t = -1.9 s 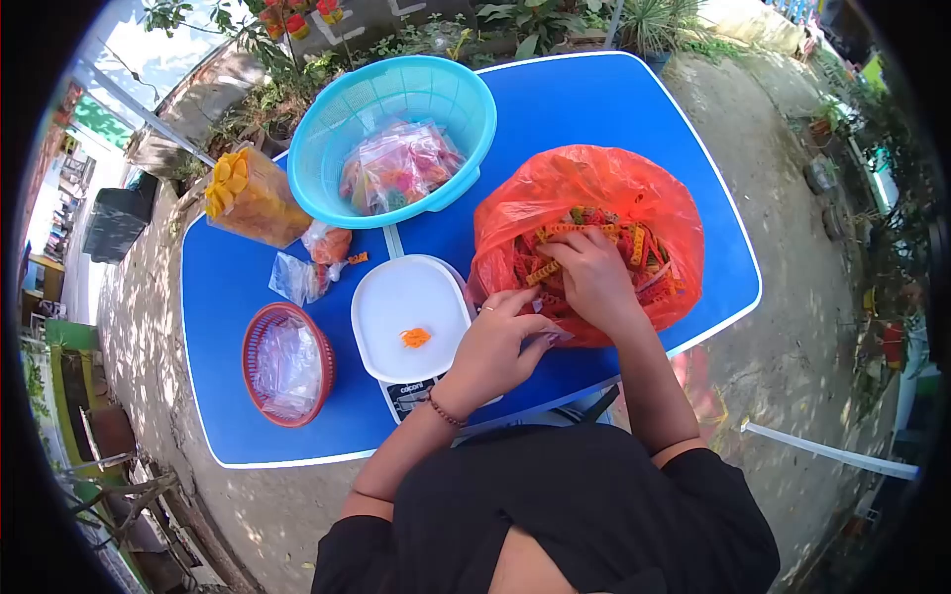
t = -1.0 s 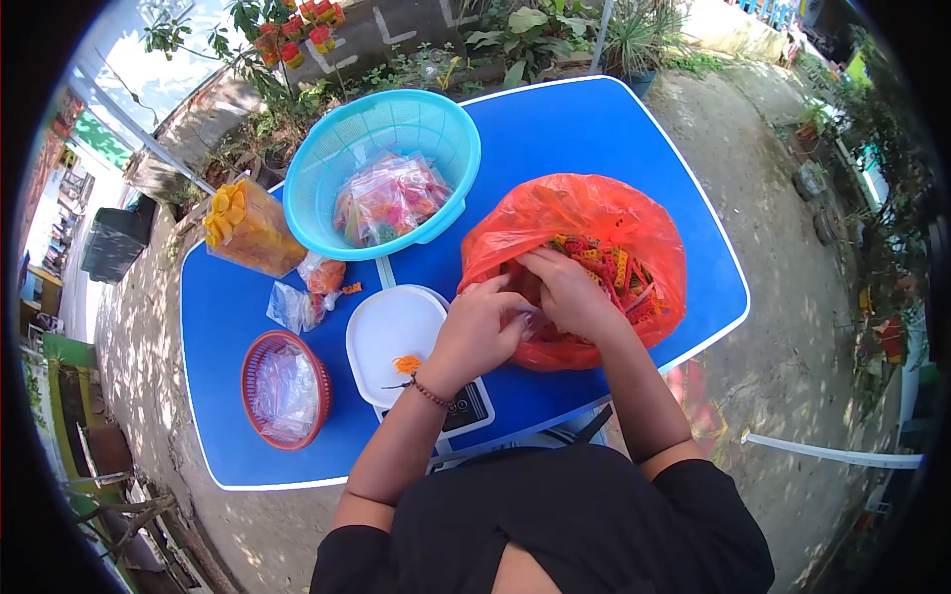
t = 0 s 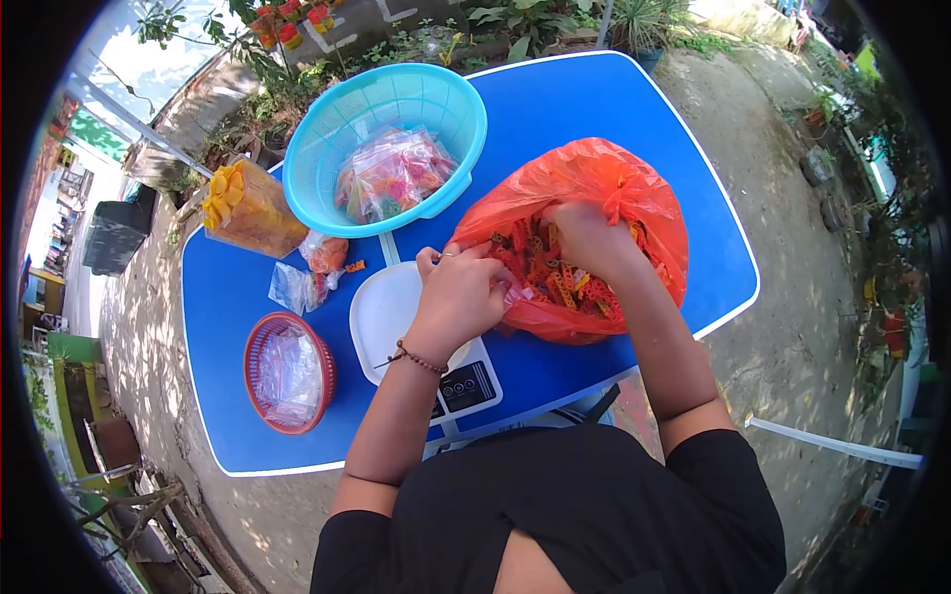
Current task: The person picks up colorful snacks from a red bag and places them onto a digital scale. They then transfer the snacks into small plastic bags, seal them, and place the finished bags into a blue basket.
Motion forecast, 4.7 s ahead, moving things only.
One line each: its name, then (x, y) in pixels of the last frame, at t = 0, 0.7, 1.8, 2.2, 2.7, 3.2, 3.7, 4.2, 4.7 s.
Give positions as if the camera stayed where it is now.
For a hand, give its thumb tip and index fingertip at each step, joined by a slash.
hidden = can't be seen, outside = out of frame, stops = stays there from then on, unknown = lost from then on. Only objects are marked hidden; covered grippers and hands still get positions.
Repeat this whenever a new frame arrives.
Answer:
small clear zip bag: (513, 294) (521, 291) (369, 334) (512, 340) (525, 314) (519, 330) (525, 332) stops
left hand: (494, 291)/(506, 287) (510, 299)/(519, 296) (348, 316)/(363, 307) (508, 311)/(525, 306) (514, 290)/(530, 287) (514, 312)/(526, 308) (520, 313)/(532, 306) stops
right hand: (566, 243)/(551, 233) (544, 249)/(548, 237) (439, 308)/(428, 299) (536, 261)/(519, 245) (520, 247)/(512, 230) (527, 265)/(515, 243) (524, 258)/(516, 241) (526, 253)/(516, 239) (546, 234)/(540, 220)

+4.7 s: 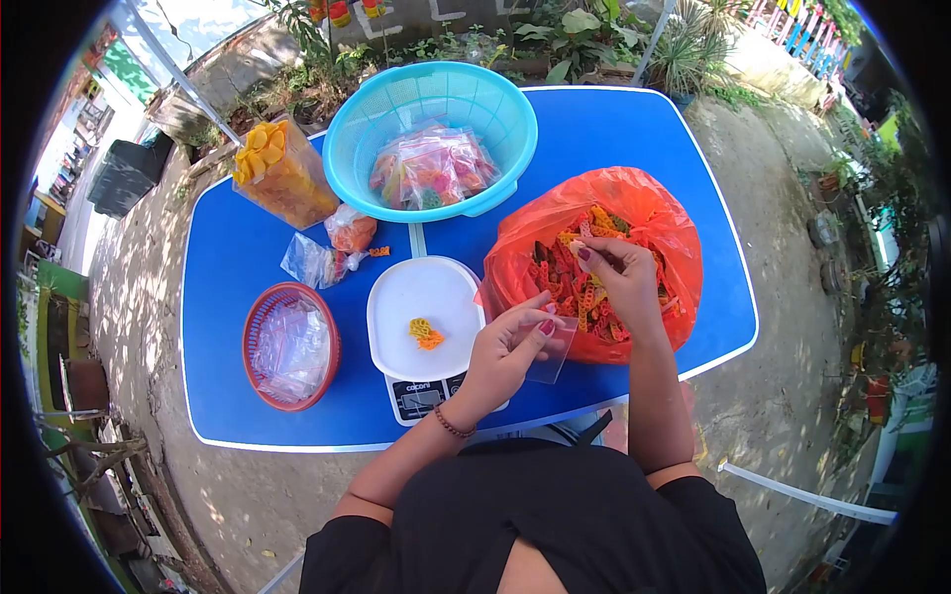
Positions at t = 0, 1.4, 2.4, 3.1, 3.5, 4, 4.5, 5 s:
small clear zip bag: (548, 347) (426, 336) (362, 361) (410, 392) (402, 399) (396, 389) (368, 368) (389, 385)
orange lattice snack piece: (429, 342) (429, 342) (429, 342) (429, 342) (425, 342) (417, 342) (389, 360) (397, 400)
cream lattice snack piece: (580, 249) (495, 300) (426, 330) stops
left hand: (544, 328)/(558, 320) (414, 315)/(429, 305) (344, 338)/(361, 329) (433, 396)/(419, 369) (407, 380)/(406, 361) (406, 377)/(398, 361) (359, 351)/(372, 333) (391, 367)/(391, 350)
right hand: (580, 251)/(576, 238) (522, 311)/(507, 299) (461, 300)/(455, 293) (440, 374)/(422, 374) (432, 346)/(421, 338) (418, 351)/(402, 335) (420, 337)/(398, 325) (406, 326)/(408, 316)

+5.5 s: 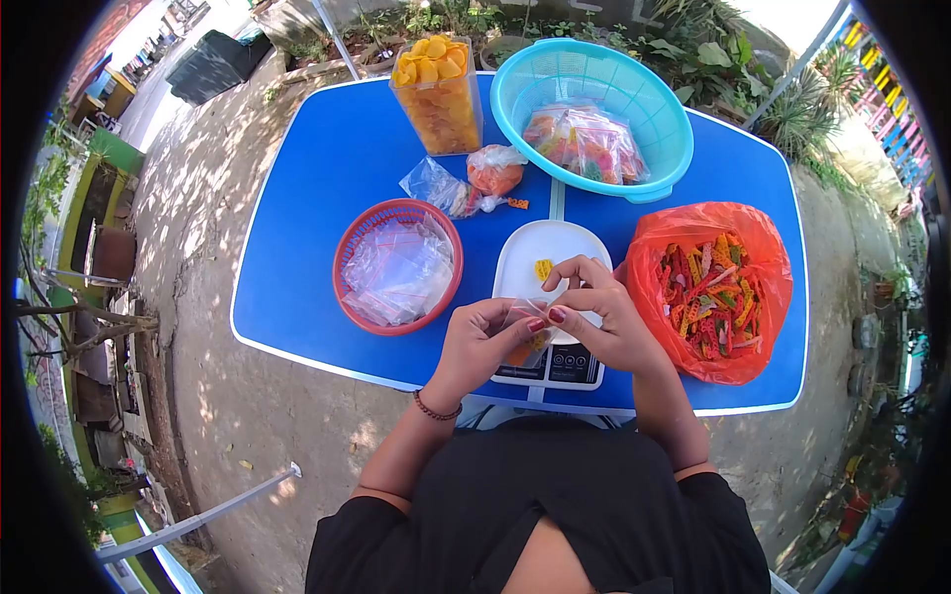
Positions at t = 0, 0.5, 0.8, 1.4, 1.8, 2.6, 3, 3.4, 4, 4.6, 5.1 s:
small clear zip bag: (528, 337) (517, 325) (513, 317) (520, 335) (526, 336) (526, 318) (529, 326) (534, 331) (533, 329) (552, 324) (556, 333)
orange lattice snack piece: (516, 356) (510, 348) (510, 337) (506, 353) (512, 351) (526, 346) (527, 349) (529, 352) (531, 356) hidden hidden
greenish-yellow lattice snack piece: (538, 340) (524, 328) (520, 317) (524, 338) (529, 341) (517, 330) (526, 338) (524, 341) (521, 348) hidden hidden
yellow lattice snack piece: (544, 269) (543, 272) (565, 273) (556, 280) (533, 301) (532, 323) (536, 329) (536, 333) (536, 342) hidden hidden
cream lattice snack piece: (575, 291) (575, 291) (575, 291) (575, 291) (575, 291) (575, 291) (576, 282) (542, 304) hidden hidden hidden
left hand: (532, 321)/(539, 307) (515, 307)/(519, 292) (517, 302)/(523, 287) (526, 314)/(526, 302) (533, 312)/(534, 301) (516, 294)/(528, 289) (533, 306)/(534, 294) (542, 315)/(540, 299) (527, 305)/(537, 295) (541, 323)/(538, 313) (545, 326)/(546, 319)
right hand: (549, 317)/(544, 308) (559, 279)/(550, 260) (562, 278)/(559, 268) (570, 281)/(574, 270) (550, 304)/(554, 294) (581, 282)/(577, 268) (578, 291)/(580, 278) (559, 309)/(560, 304) (560, 312)/(564, 304) (577, 321)/(582, 314) (567, 331)/(571, 327)

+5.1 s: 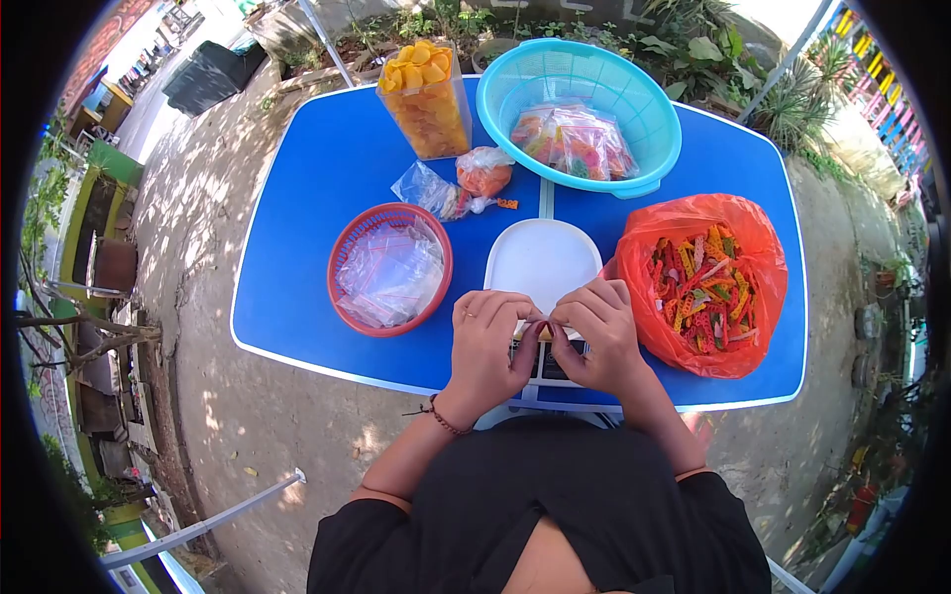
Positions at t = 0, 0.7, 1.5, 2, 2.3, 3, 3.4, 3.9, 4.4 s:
small clear zip bag: (544, 330) (544, 316) (605, 158) hidden hidden hidden hidden hidden hidden
small clear zip bag: hidden hidden hidden hidden hidden (385, 277) (403, 274) (580, 291) (663, 316)
left hand: (533, 323)/(533, 316) (537, 320)/(523, 288) (579, 194)/(584, 167) (556, 233)/(566, 191) (432, 255)/(437, 218) (374, 288)/(363, 274) (395, 254)/(401, 241) (584, 270)/(587, 266) (660, 316)/(667, 313)
right hand: (555, 327)/(558, 323) (564, 318)/(579, 273) (620, 195)/(620, 177) (576, 226)/(571, 197) (461, 244)/(448, 226) (400, 277)/(390, 252) (432, 268)/(429, 245) (605, 285)/(611, 255) (705, 296)/(705, 276)

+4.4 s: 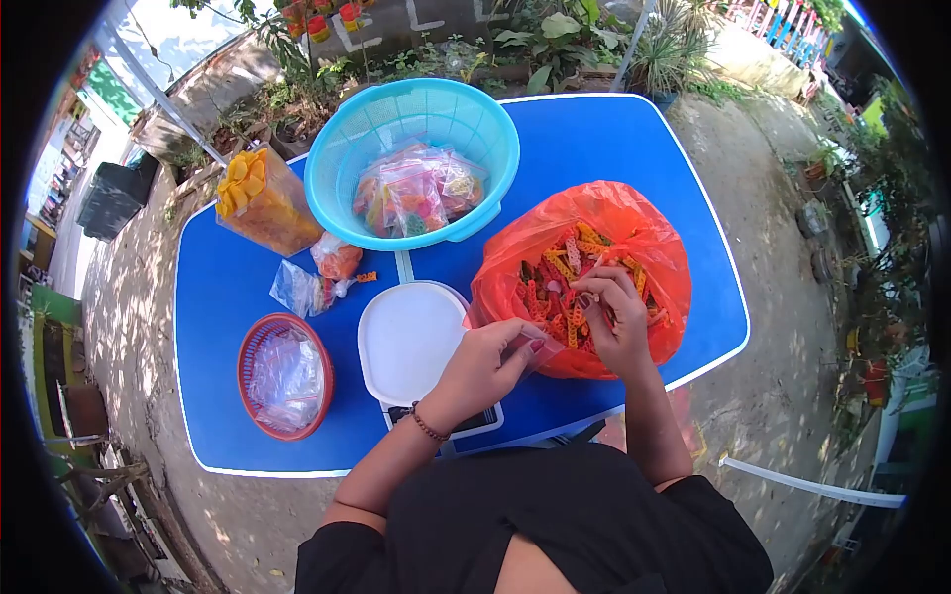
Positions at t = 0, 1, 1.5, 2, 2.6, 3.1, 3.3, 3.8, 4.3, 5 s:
small clear zip bag: (536, 346) (555, 356) (551, 357) (555, 379) (543, 389) (549, 386) (549, 388) (550, 388) (553, 387) (558, 391)
left hand: (532, 348)/(541, 341) (550, 360)/(557, 351) (547, 363)/(554, 356) (554, 382)/(558, 377) (544, 395)/(547, 390) (552, 391)/(552, 383) (545, 391)/(551, 386) (545, 392)/(553, 385) (549, 390)/(555, 385) (553, 393)/(560, 384)
right hand: (584, 305)/(574, 287) (571, 287)/(563, 271) (564, 295)/(558, 283) (584, 317)/(580, 308) (597, 312)/(598, 287) (577, 323)/(569, 305) (573, 331)/(564, 315) (566, 320)/(560, 288) (620, 315)/(610, 299) (568, 306)/(570, 272)

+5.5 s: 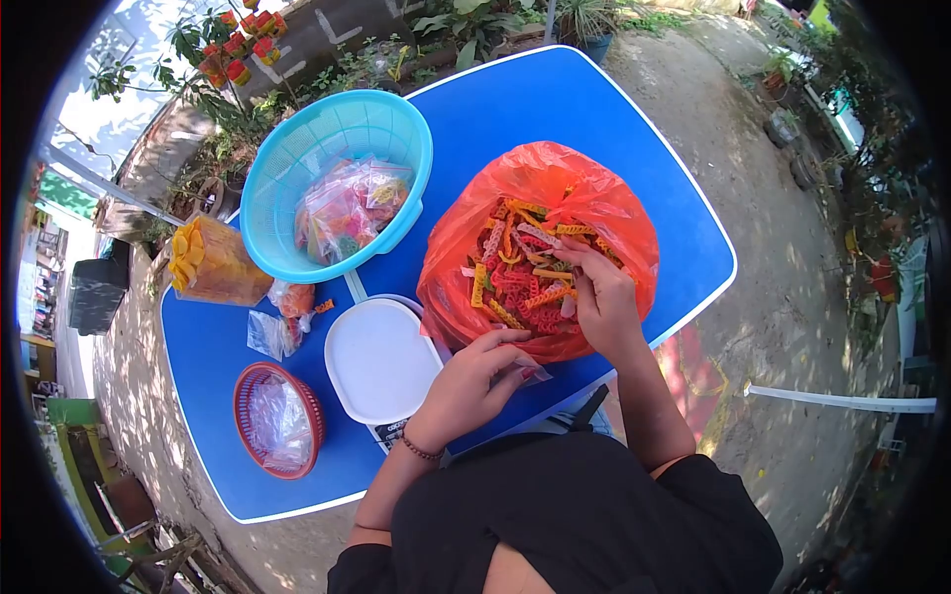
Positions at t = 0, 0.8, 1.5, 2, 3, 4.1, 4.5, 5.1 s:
small clear zip bag: (530, 373) (519, 362) (481, 371) (478, 364) (483, 351) (383, 382) (506, 336) (583, 322)
long orange snack piece: hidden (565, 264) (498, 329) (495, 344) (488, 373) (385, 402) hidden hidden
small orange snack piece: hidden hidden hidden hidden (532, 301) (406, 355) (364, 372) (364, 372)
left hand: (521, 377)/(535, 366) (520, 362)/(531, 350) (491, 354)/(481, 339) (488, 346)/(488, 331) (476, 329)/(492, 316) (357, 371)/(370, 352) (501, 339)/(516, 334) (573, 334)/(574, 327)
right hand: (581, 274)/(561, 254) (578, 279)/(567, 261) (515, 328)/(512, 314) (506, 341)/(501, 341) (546, 295)/(537, 286) (411, 399)/(413, 389) (596, 280)/(592, 266) (601, 274)/(598, 248)

